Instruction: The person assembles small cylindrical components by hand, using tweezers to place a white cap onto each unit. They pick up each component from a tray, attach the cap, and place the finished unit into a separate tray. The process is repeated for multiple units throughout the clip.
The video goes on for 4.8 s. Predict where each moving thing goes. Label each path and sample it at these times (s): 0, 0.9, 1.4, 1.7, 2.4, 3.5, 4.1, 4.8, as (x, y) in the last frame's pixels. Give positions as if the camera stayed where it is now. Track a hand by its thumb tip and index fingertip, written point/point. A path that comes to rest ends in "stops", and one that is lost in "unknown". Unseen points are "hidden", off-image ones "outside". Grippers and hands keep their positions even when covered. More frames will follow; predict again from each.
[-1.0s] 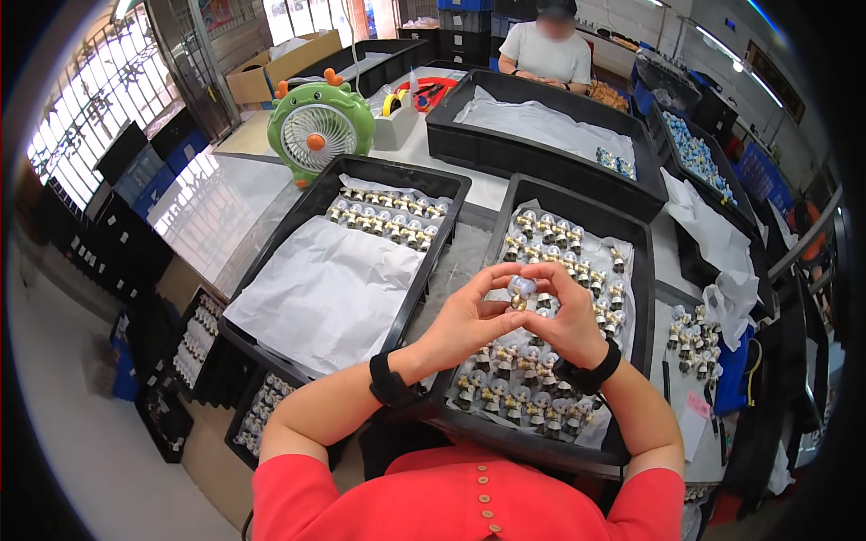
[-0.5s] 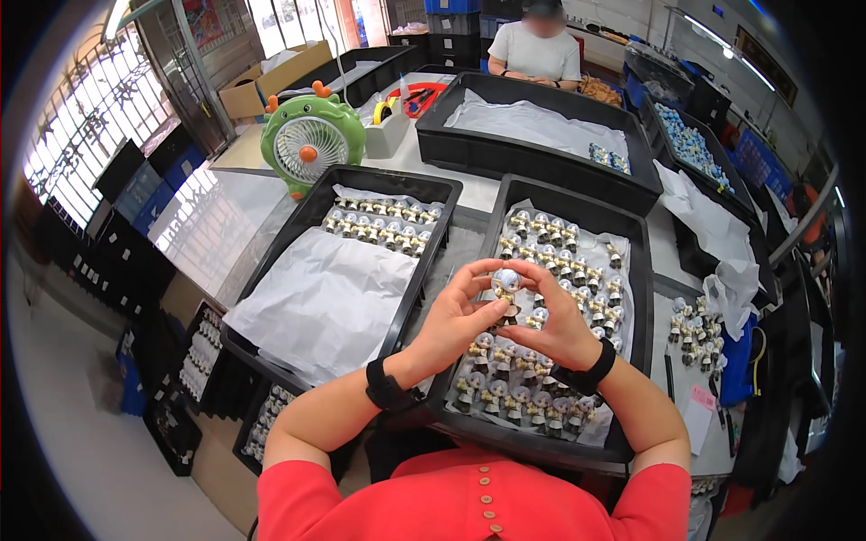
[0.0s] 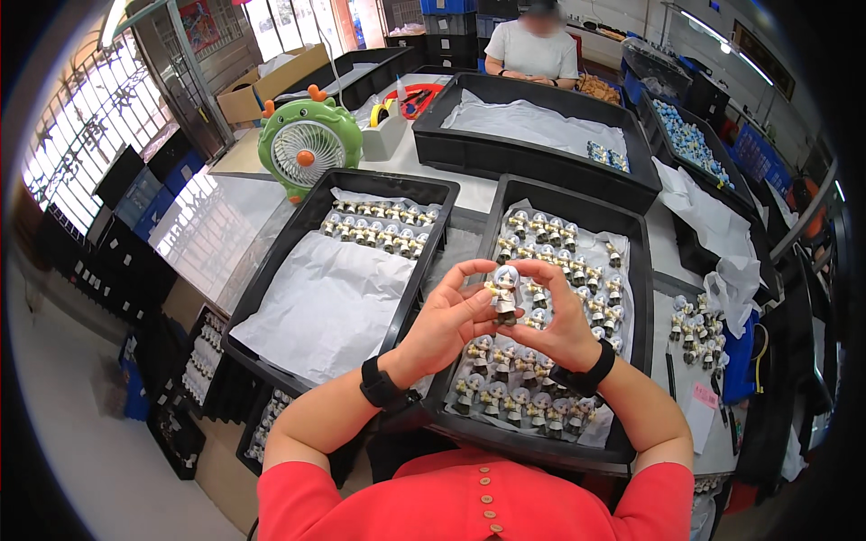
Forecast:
left hand: (487, 292)/(498, 266) (486, 287)/(517, 280) (483, 284)/(513, 278) (478, 281)/(512, 271) (479, 285)/(509, 266) (501, 298)/(516, 272) (488, 292)/(494, 266) (477, 292)/(500, 272)
right hand: (508, 328)/(521, 266) (499, 340)/(517, 262) (502, 339)/(515, 269) (502, 333)/(511, 309) (508, 334)/(517, 325) (512, 315)/(513, 282) (521, 300)/(526, 270) (514, 308)/(520, 287)

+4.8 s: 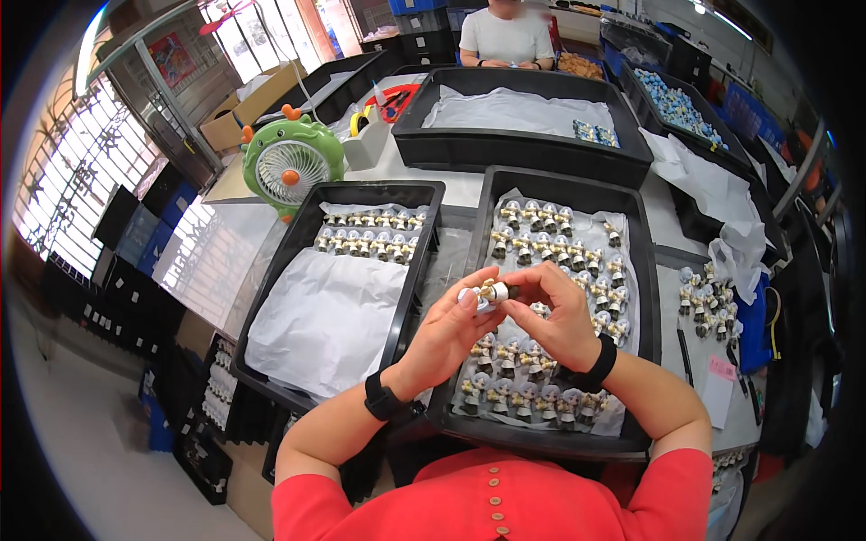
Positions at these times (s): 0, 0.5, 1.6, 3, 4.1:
small white-haired figurine with gold trim: (487, 295) (496, 299) (502, 340) stops
left hand: (467, 293)/(492, 269) (484, 299)/(503, 274) (505, 351)/(519, 312) (504, 347)/(517, 314) (506, 358)/(525, 318)
right hand: (509, 304)/(512, 282) (523, 288)/(512, 276) (665, 337)/(664, 336) (525, 325)/(528, 324) (531, 323)/(533, 322)

